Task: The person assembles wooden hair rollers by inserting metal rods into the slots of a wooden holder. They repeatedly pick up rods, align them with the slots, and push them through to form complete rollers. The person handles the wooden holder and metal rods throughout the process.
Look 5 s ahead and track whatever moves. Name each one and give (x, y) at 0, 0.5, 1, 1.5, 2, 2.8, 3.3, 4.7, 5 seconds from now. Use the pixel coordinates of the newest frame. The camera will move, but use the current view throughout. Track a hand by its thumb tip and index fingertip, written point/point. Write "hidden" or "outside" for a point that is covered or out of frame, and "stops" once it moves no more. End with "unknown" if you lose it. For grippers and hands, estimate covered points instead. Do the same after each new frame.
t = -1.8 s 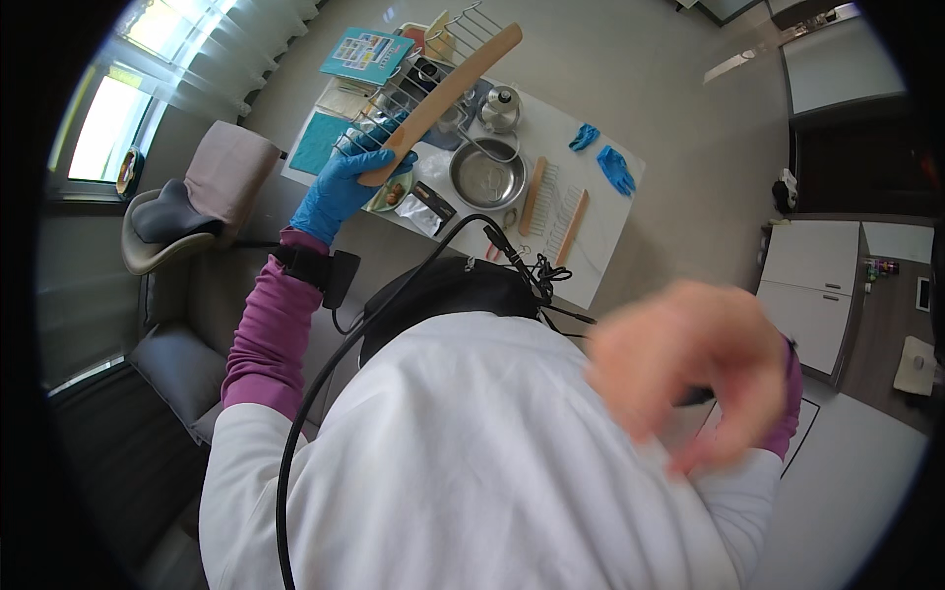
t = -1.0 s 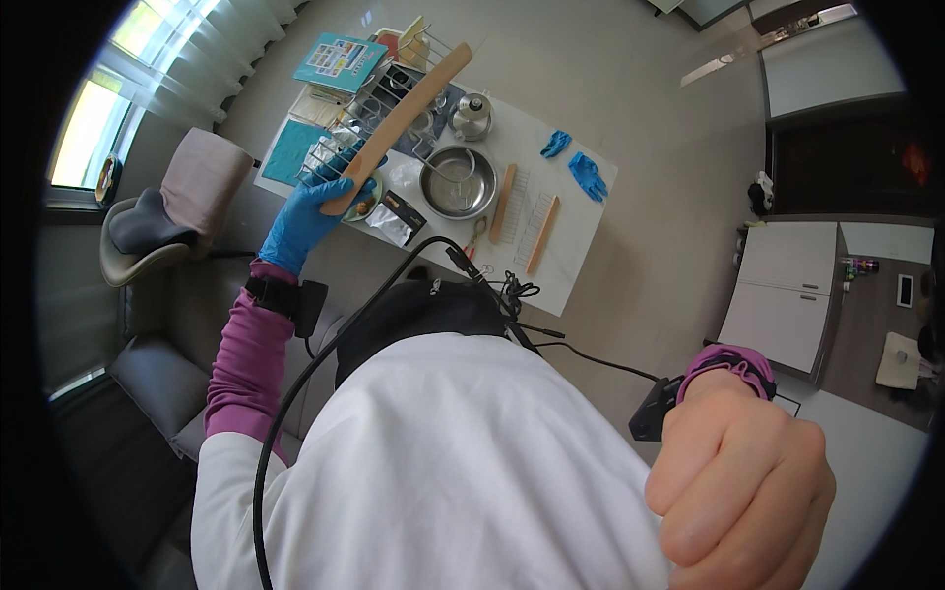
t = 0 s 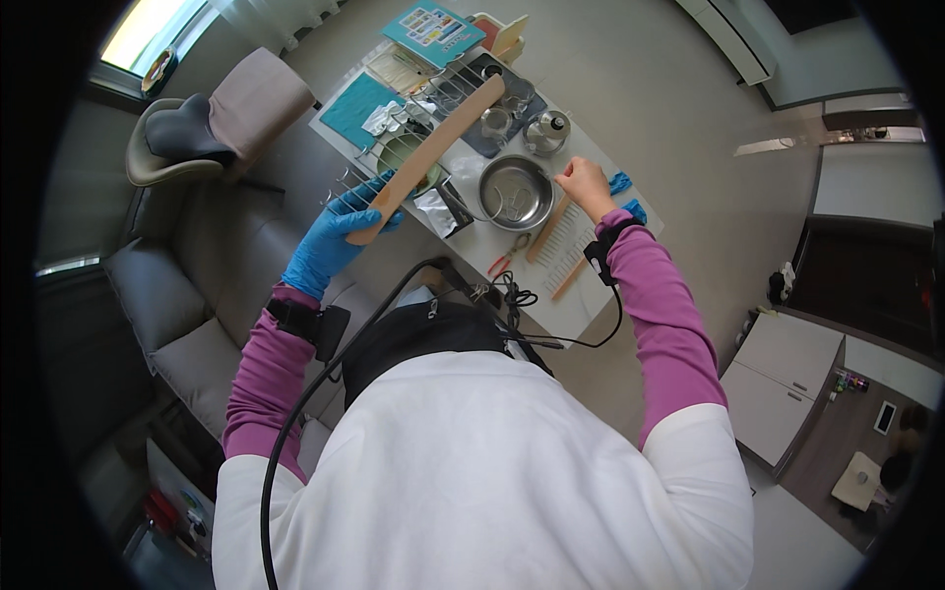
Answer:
wooden hanger with metal hooks: (430, 152) (446, 146) (527, 153) (519, 151) (514, 147) (522, 139) (542, 110) (543, 105) (534, 99)
left hand: (375, 211)/(391, 176) (391, 200)/(409, 165) (460, 190)/(483, 156) (459, 186)/(480, 156) (448, 178)/(471, 160) (457, 183)/(478, 151) (460, 172)/(484, 157) (473, 150)/(498, 151) (465, 153)/(485, 145)
right hand: (564, 174)/(567, 173) (582, 178)/(565, 168) (633, 146)/(576, 173) (643, 151)/(578, 171) (640, 154)/(582, 173) (594, 169)/(567, 195) (584, 196)/(570, 209) (605, 186)/(617, 179) (612, 171)/(603, 187)

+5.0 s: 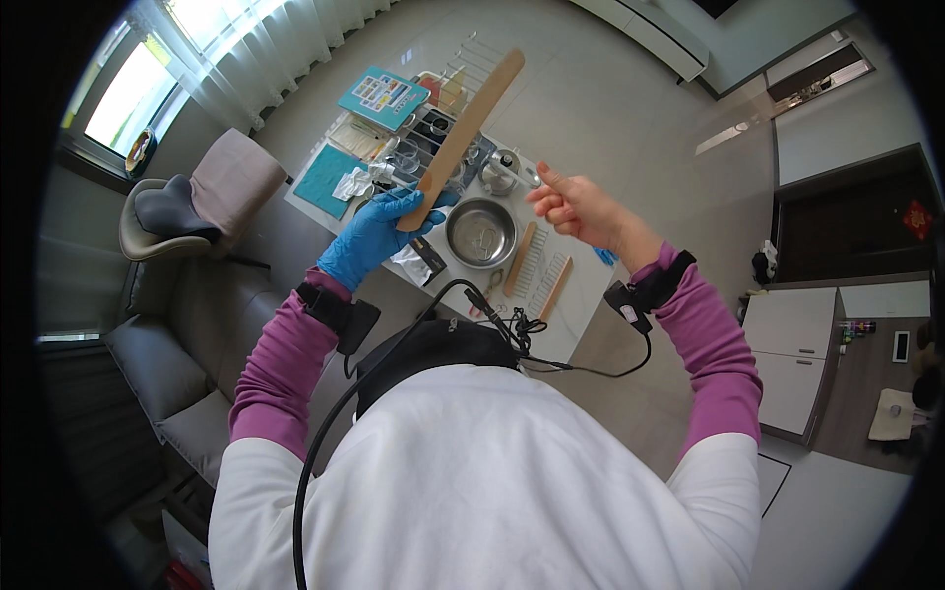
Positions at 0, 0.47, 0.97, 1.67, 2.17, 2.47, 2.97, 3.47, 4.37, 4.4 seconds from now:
wooden hanger with metal hooks: (462, 137) (468, 134) (473, 138) (545, 167) (525, 148) (505, 140) (487, 127) (481, 109) (470, 148) (469, 147)
left hand: (413, 192)/(431, 185) (414, 190)/(435, 184) (419, 196)/(438, 192) (449, 225)/(462, 203) (449, 218)/(465, 199) (443, 201)/(465, 194) (435, 192)/(454, 182) (430, 183)/(452, 174) (420, 178)/(445, 184) (420, 178)/(445, 184)
right hand: (536, 180)/(534, 196) (534, 184)/(540, 187) (549, 173)/(533, 193) (551, 192)/(547, 212) (544, 186)/(563, 212) (535, 165)/(562, 192) (550, 148)/(543, 177) (557, 157)/(553, 177) (544, 191)/(552, 179) (544, 191)/(552, 178)

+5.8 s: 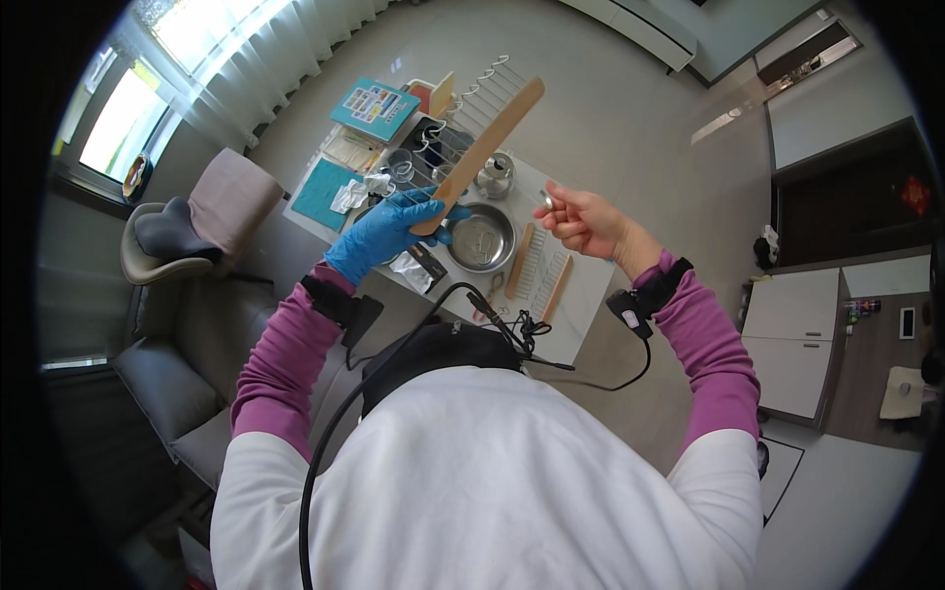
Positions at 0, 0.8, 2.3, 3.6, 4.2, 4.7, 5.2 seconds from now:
wooden hanger with metal hooks: (478, 155) (513, 168) (556, 149) (555, 174) (558, 172) (551, 163) (537, 127)
left hand: (434, 200)/(451, 203) (468, 203)/(483, 206) (521, 211)/(537, 193) (518, 241)/(531, 212) (523, 238)/(536, 213) (519, 225)/(530, 204) (511, 194)/(524, 168)
right hand: (554, 182)/(548, 199) (582, 216)/(578, 218) (519, 235)/(513, 238) (572, 211)/(552, 173) (573, 204)/(548, 171) (566, 216)/(551, 197) (548, 218)/(532, 215)

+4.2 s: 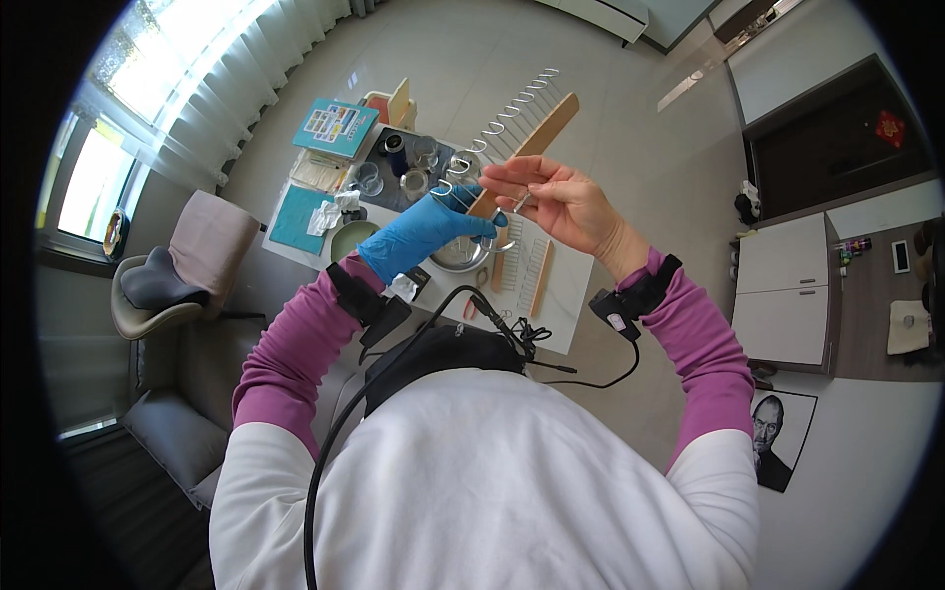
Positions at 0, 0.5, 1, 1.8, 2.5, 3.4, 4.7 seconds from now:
wooden hanger with metal hooks: (518, 158) (510, 151) (490, 117) (470, 122) (478, 130) (476, 136) (479, 137)
left hand: (494, 230)/(502, 203) (487, 217)/(496, 194) (474, 188)/(484, 160) (415, 167)/(438, 168) (419, 170)/(441, 176) (415, 177)/(436, 180) (424, 185)/(441, 189)
right hand: (536, 188)/(506, 159) (532, 200)/(515, 185) (515, 205)/(500, 206) (551, 183)/(537, 191) (552, 187)/(540, 197) (557, 186)/(547, 198) (561, 176)/(555, 183)

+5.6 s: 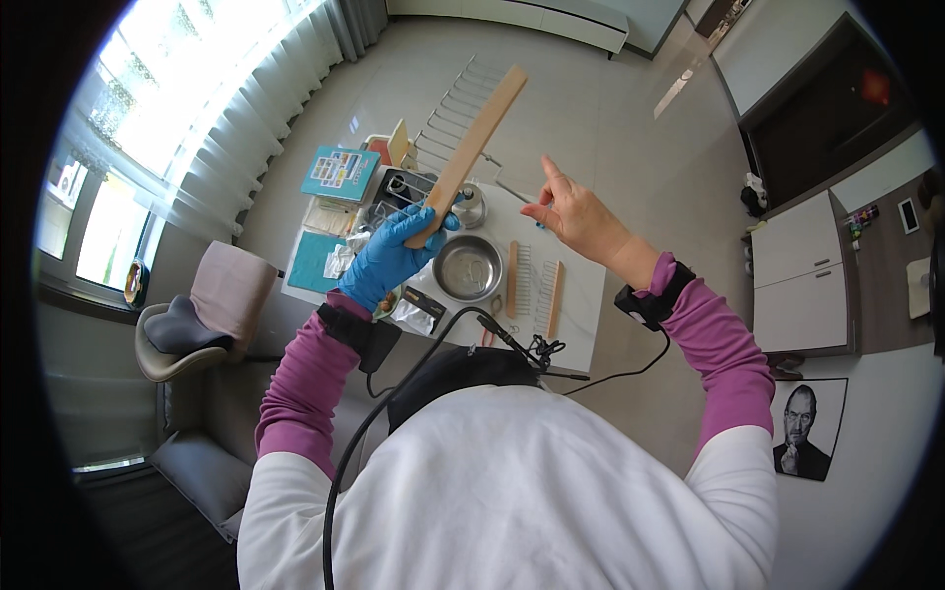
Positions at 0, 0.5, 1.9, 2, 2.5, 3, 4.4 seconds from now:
wooden hanger with metal hooks: (467, 153) (479, 164) (484, 165) (486, 165) (491, 165) (487, 172) (481, 169)
left hand: (423, 210)/(445, 205) (435, 220)/(453, 212) (444, 220)/(462, 212) (445, 221)/(464, 213) (452, 235)/(467, 223) stops
right hand: (524, 213)/(546, 165) (551, 171)/(529, 191) (528, 203)/(531, 173) (527, 200)/(531, 174) (534, 174)/(525, 194) (521, 200)/(535, 187) (520, 191)/(525, 184)

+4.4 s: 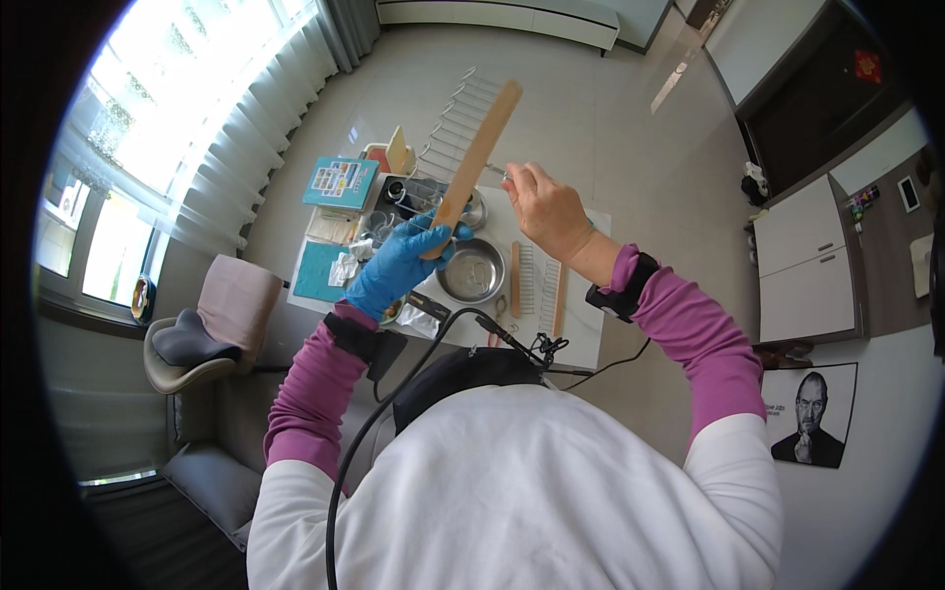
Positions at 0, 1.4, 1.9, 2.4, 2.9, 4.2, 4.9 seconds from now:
right hand: (510, 187)/(515, 181) (528, 180)/(519, 193) (514, 209)/(516, 190) (523, 179)/(507, 191) (509, 206)/(521, 172) (514, 181)/(514, 183) (509, 218)/(518, 182)

